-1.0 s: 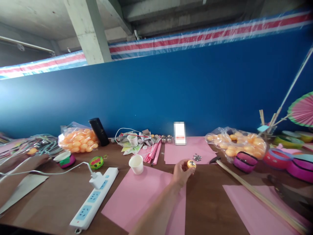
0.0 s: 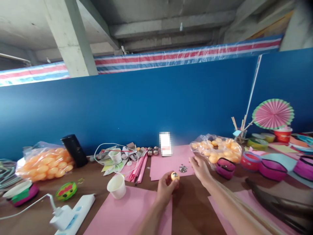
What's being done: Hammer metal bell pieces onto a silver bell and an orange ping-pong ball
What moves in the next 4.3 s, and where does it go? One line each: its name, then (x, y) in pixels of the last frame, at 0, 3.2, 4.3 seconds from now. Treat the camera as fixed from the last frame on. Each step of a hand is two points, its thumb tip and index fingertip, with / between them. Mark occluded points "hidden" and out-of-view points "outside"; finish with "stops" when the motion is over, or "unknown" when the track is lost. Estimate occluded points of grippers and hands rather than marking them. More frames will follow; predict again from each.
right hand: (189, 158)/(190, 164) (188, 168)/(187, 168) (189, 167)/(188, 169)

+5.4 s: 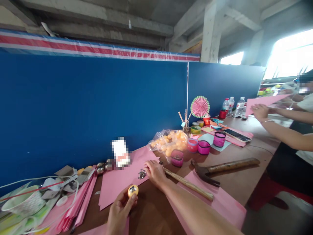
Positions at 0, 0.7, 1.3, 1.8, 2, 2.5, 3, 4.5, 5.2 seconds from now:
small silver metal piece: hidden (141, 170) (131, 183) (131, 187) (131, 188) (131, 188) hidden hidden hidden
left hand: (135, 192)/(133, 185) (133, 192)/(130, 185) stops
right hand: (146, 168)/(144, 166) (144, 170)/(141, 169) (133, 184)/(133, 185) (132, 187)/(133, 190) (132, 187)/(133, 191) (132, 187)/(133, 190) (132, 188)/(132, 191) (132, 189)/(132, 191) (131, 191)/(132, 191)

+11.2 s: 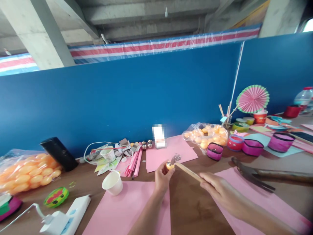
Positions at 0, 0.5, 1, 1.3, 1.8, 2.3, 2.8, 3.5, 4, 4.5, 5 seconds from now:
small hammer with light wooden handle: (195, 176) (196, 174) (195, 176) (194, 176) (194, 177) (195, 175) (194, 176) (207, 166) (213, 167) (229, 176) (229, 176)
right hand: (203, 181)/(202, 183) (202, 178)/(203, 186) (200, 179)/(202, 186) (199, 179)/(203, 187) (200, 180)/(203, 188) (199, 178)/(202, 187) (200, 180)/(201, 188) (213, 171)/(208, 165) (221, 170)/(215, 164) (187, 157)/(185, 158) (182, 155)/(182, 157)

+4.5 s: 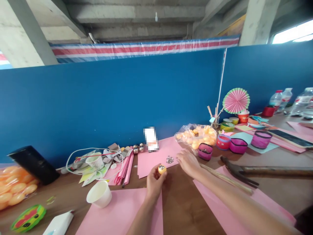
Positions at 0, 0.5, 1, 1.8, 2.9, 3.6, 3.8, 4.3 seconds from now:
small silver metal piece: hidden hidden (168, 162) (166, 167) stops
right hand: (179, 159)/(177, 160) (174, 157)/(174, 159) (170, 162)/(170, 164) (167, 166)/(167, 168) (167, 167)/(167, 171) stops

